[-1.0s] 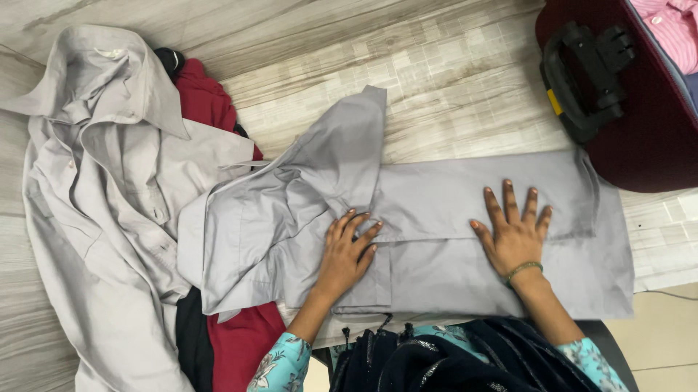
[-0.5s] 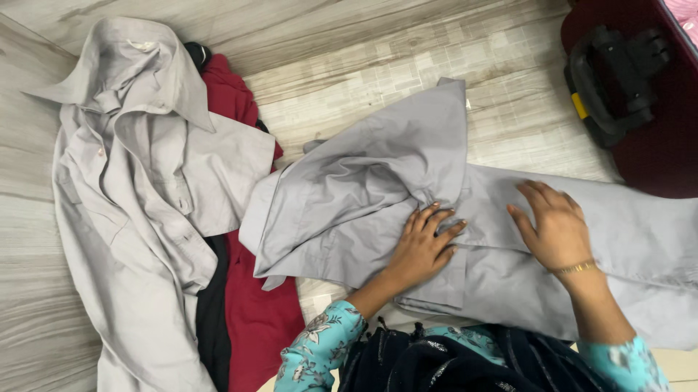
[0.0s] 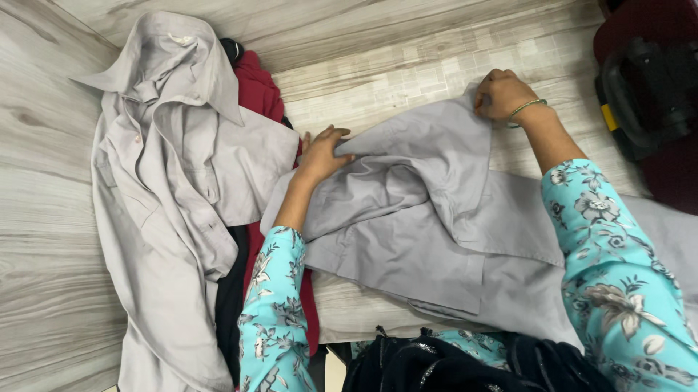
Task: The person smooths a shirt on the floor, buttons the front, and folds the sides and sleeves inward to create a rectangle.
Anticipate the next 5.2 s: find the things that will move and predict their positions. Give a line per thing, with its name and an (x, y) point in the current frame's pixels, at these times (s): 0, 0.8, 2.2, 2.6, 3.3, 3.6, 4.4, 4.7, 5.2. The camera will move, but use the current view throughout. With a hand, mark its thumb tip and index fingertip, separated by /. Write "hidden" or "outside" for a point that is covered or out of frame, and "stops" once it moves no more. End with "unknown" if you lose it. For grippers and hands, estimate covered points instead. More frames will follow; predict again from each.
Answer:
blue-grey short-sleeved shirt: (493, 242) (494, 241) (488, 234) (497, 235) (489, 235) stops
left hand: (354, 159)/(347, 132) (324, 148)/(329, 136) (282, 148)/(296, 137) (287, 156)/(299, 131) (287, 152)/(297, 135) (294, 156)/(311, 132) (297, 159)/(310, 131) (298, 155)/(309, 131) (298, 154)/(308, 137)
right hand: (482, 113)/(474, 99) (503, 72)/(500, 61) (515, 155)/(531, 131) (518, 155)/(533, 131) (359, 252)/(344, 228) (364, 256)/(344, 224) (358, 270)/(351, 261) (350, 267)/(324, 250) (349, 292)/(339, 288)

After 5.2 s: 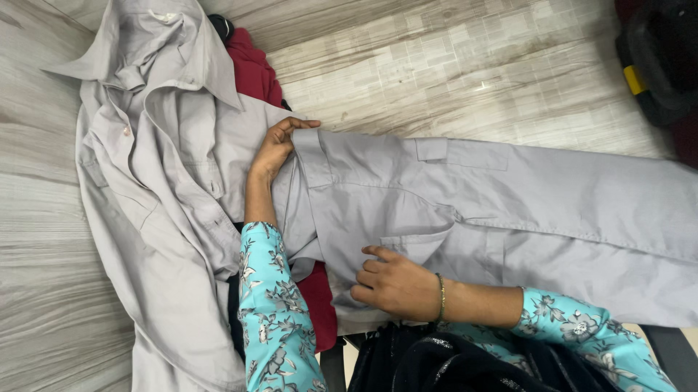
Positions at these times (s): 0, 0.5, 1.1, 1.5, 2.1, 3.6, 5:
blue-grey short-sleeved shirt: (515, 223) (515, 225) (510, 225) (518, 226) (528, 224) (501, 216) (451, 191)
left hand: (302, 146)/(312, 128) (295, 146)/(306, 136) (296, 126)/(295, 137) (300, 124)/(294, 142) (374, 135)/(374, 96) (486, 204)/(479, 159) (488, 159)/(524, 120)
right hand: (370, 295)/(360, 291) (377, 330)/(371, 318) (465, 189)/(469, 178) (492, 183)/(488, 149) (463, 201)/(487, 150) (531, 230)/(530, 219) (600, 146)/(632, 109)

